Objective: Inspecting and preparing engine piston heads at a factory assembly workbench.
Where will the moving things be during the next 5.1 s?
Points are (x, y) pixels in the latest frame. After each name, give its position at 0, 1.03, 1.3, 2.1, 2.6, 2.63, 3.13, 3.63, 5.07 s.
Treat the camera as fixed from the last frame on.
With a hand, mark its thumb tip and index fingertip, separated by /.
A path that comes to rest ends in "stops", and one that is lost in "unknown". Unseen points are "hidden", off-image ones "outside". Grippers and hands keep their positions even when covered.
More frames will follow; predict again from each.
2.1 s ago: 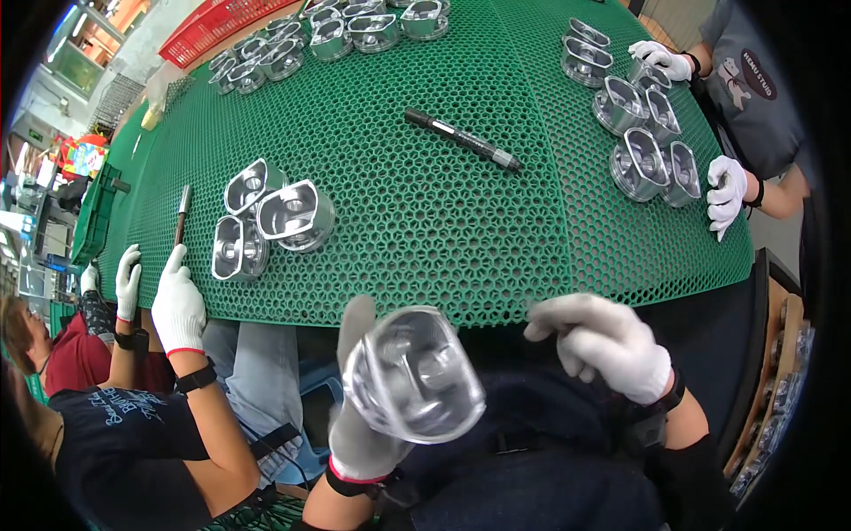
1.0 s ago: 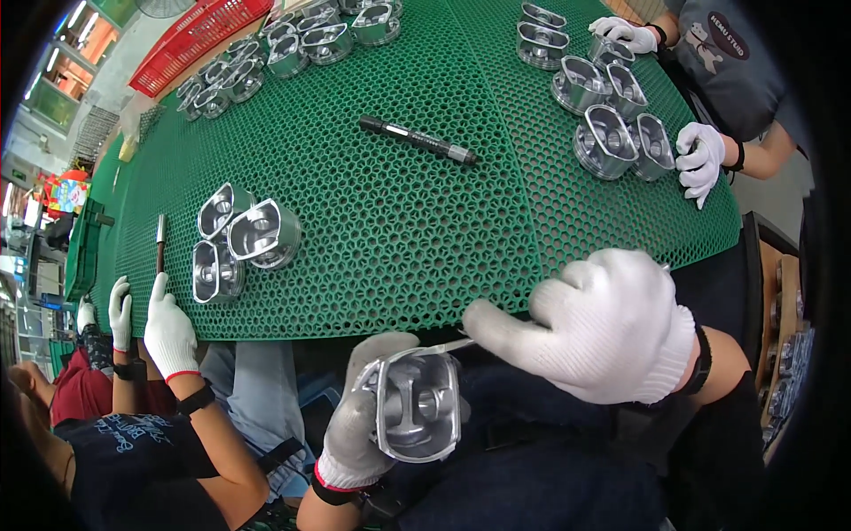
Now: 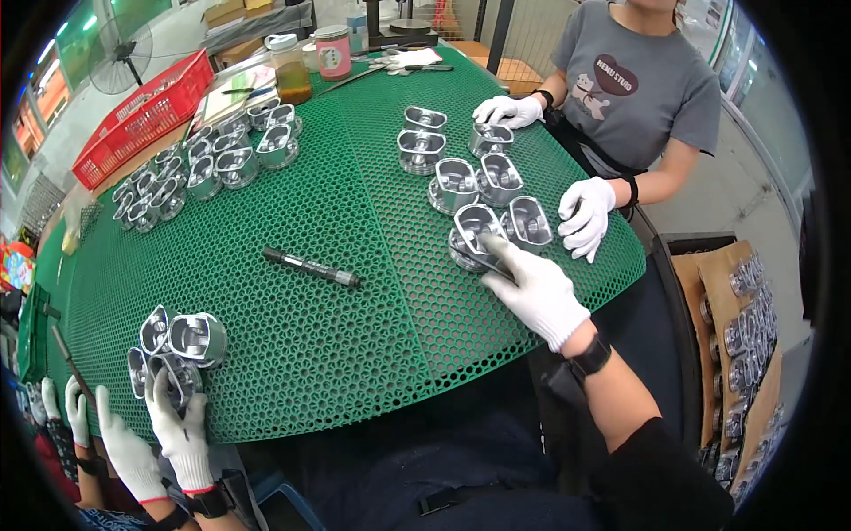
thin metal deburring tool: (492, 267) (411, 395) (414, 398) (379, 457) (363, 434) (363, 435) (361, 425) (425, 378) (378, 453)
silver aluminium piston: (476, 236) (306, 458) (307, 471) (293, 478) (328, 478) (330, 478) (322, 483) (175, 437) (152, 406)
silver aluminium piston: (527, 224) (527, 224) (527, 224) (527, 224) (527, 224) (527, 224) (527, 224) (527, 224) (311, 478)
left hand: (199, 404)/(162, 372) (396, 516)/(254, 432) (397, 527)/(240, 443) (320, 524)/(248, 445) (289, 488)/(300, 422) (289, 485)/(304, 423) (252, 472)/(334, 426) (162, 450)/(152, 433) (312, 511)/(254, 436)
right hand: (488, 281)/(485, 248) (434, 408)/(408, 382) (443, 413)/(414, 389) (434, 442)/(397, 434) (426, 413)/(386, 409) (426, 413)/(387, 409) (419, 408)/(384, 404) (447, 383)/(425, 371) (434, 436)/(398, 427)

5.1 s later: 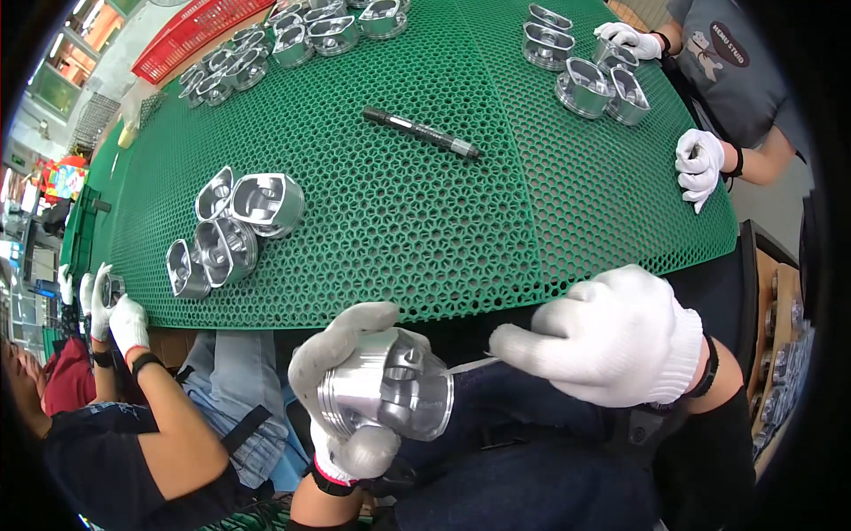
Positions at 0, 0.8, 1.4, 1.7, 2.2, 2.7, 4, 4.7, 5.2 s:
thin metal deburring tool: (473, 364) (453, 343) (536, 230) (528, 232) (550, 231) (505, 245) (492, 353) (466, 340) (515, 269)
silver aluminium piston: (225, 250) (225, 250) (225, 250) (225, 250) (224, 247) (202, 261) stops
silver aluminium piston: (387, 386) (429, 404) (333, 340) (184, 321) (163, 273) (163, 273) (163, 273) hidden hidden
silver aluminium piston: (584, 88) (584, 88) (584, 88) (584, 88) (584, 88) (584, 88) (392, 387) (417, 394) (338, 302)
left hand: (385, 436)/(325, 321) (332, 368)/(456, 336) (257, 332)/(307, 260) (167, 322)/(174, 302) (259, 276)/(236, 276) (321, 264)/(301, 224) (362, 444)/(345, 313) (344, 384)/(407, 323) (271, 304)/(302, 261)
right hand: (544, 354)/(508, 334) (528, 319)/(493, 303) (561, 254)/(529, 238) (559, 259)/(529, 241) (567, 254)/(538, 239) (537, 262)/(512, 240) (541, 354)/(508, 332) (540, 324)/(505, 311) (544, 279)/(526, 257)

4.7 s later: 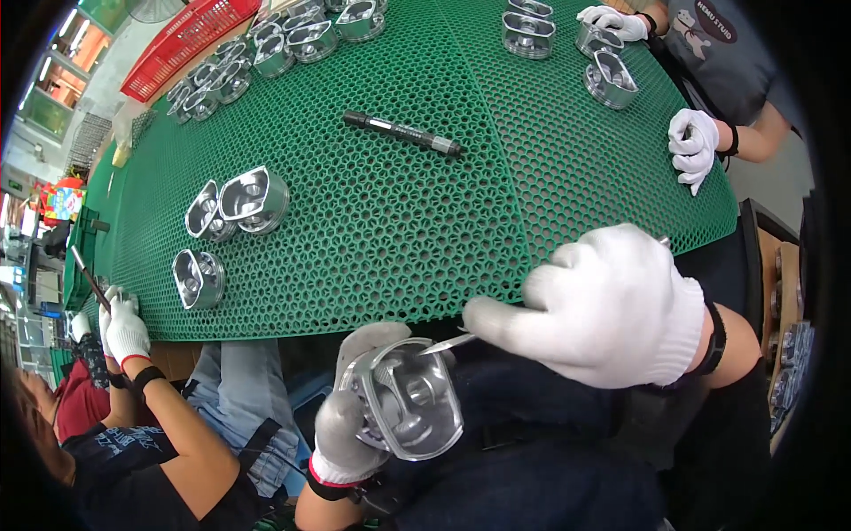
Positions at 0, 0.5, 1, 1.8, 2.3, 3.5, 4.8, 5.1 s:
thin metal deburring tool: (452, 342) (503, 265) (494, 308) (476, 379) (466, 339) (516, 211) hidden (567, 94)
silver aluminium piston: (406, 398) (324, 308) (235, 257) stops
silver aluminium piston: (610, 80) (610, 80) (614, 79) (383, 387) (417, 399) (342, 369) (139, 253) (139, 253)
silver aluminium piston: (527, 36) (527, 36) (527, 36) (527, 36) (527, 36) (527, 36) (533, 37) (549, 87)
left hand: (330, 391)/(397, 326) (258, 314)/(290, 269) (229, 311)/(200, 287) (385, 424)/(336, 339) (382, 390)/(401, 325) (450, 424)/(264, 325) (164, 504)/(104, 463) (198, 529)/(123, 440)
right hand: (529, 322)/(491, 311) (534, 274)/(513, 253) (619, 109)/(624, 95) (542, 367)/(512, 345) (545, 322)/(512, 308) (547, 230)/(534, 204) (553, 56)/(554, 46) (573, 110)/(580, 100)

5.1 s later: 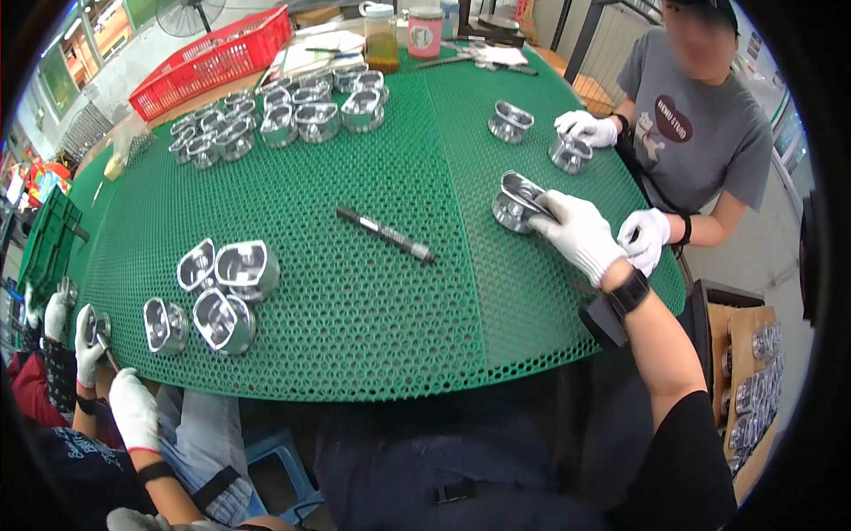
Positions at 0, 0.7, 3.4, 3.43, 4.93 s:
thin metal deburring tool: (535, 207) hidden (503, 269) (503, 262) (416, 434)
silver aluminium piston: (520, 202) (342, 464) (167, 324) (167, 324) hidden
silver aluminium piston: hidden hidden (565, 178) (565, 178) (366, 468)
left hand: outside/(157, 498) (316, 482)/(294, 388) (259, 402)/(244, 375) (267, 402)/(255, 376) (324, 464)/(325, 398)
right hand: (538, 223)/(545, 211) (453, 474)/(425, 439) (507, 288)/(494, 255) (504, 279)/(492, 247) (479, 421)/(449, 414)

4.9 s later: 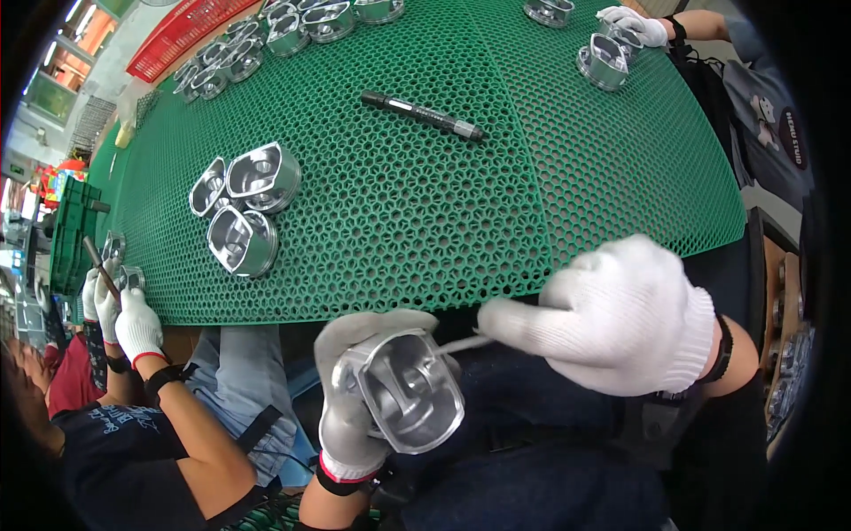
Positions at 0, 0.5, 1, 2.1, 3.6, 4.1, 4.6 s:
thin metal deburring tool: (464, 344) (471, 283) (519, 240) hidden (472, 326) (522, 244) (533, 226)
silver aluminium piston: (403, 390) (418, 385) (357, 353) (184, 253) stops
silver aluminium piston: hidden hidden hidden (676, 117) (420, 384) (423, 360) (375, 351)
left hand: (348, 386)/(356, 305) (311, 386)/(411, 309) (442, 416)/(288, 293) (322, 358)/(311, 333) (365, 383)/(419, 319) (345, 369)/(387, 287) (466, 423)/(283, 290)
right hand: (541, 328)/(505, 317) (515, 293)/(477, 261) (538, 265)/(505, 239) (604, 190)/(603, 131) (546, 315)/(511, 298) (543, 259)/(512, 229) (555, 251)/(522, 229)

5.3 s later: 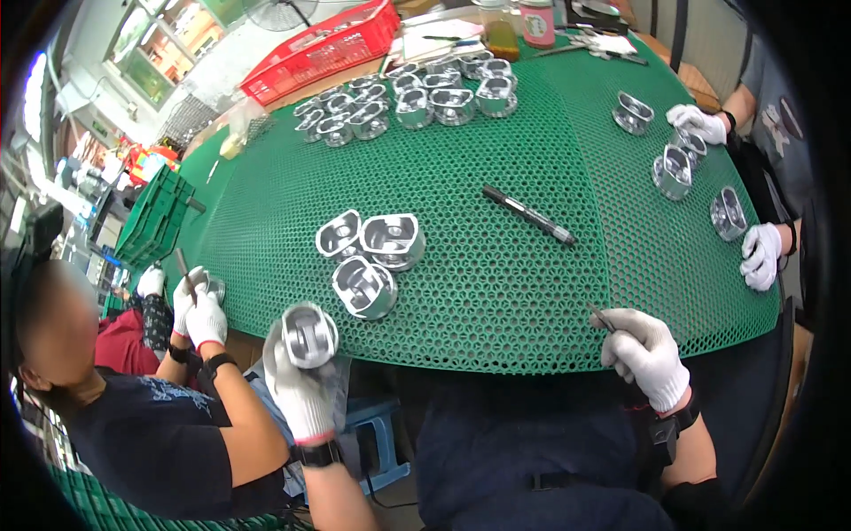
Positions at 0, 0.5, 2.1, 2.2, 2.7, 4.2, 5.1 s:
thin metal deburring tool: (602, 319) hidden (555, 392) (554, 391) (571, 347) hidden (567, 414)
silver aluminium piston: (308, 335) (299, 277) stops
silver aluminium piston: (727, 214) (727, 214) (494, 436) (495, 440) (505, 433) (328, 339) (367, 291)
silver aluminium piston: hidden hidden hidden hidden hidden (684, 239) (528, 379)
left hand: (281, 339)/(284, 317) (356, 363)/(341, 339) (462, 401)/(504, 367) (467, 405)/(513, 373) (453, 409)/(520, 369) (338, 347)/(312, 321) (514, 436)/(463, 338)
right hand: (619, 338)/(597, 325) (641, 317)/(631, 292) (607, 385)/(588, 371) (607, 385)/(589, 371) (592, 366)/(576, 340) (613, 353)/(594, 334) (570, 417)/(564, 393)

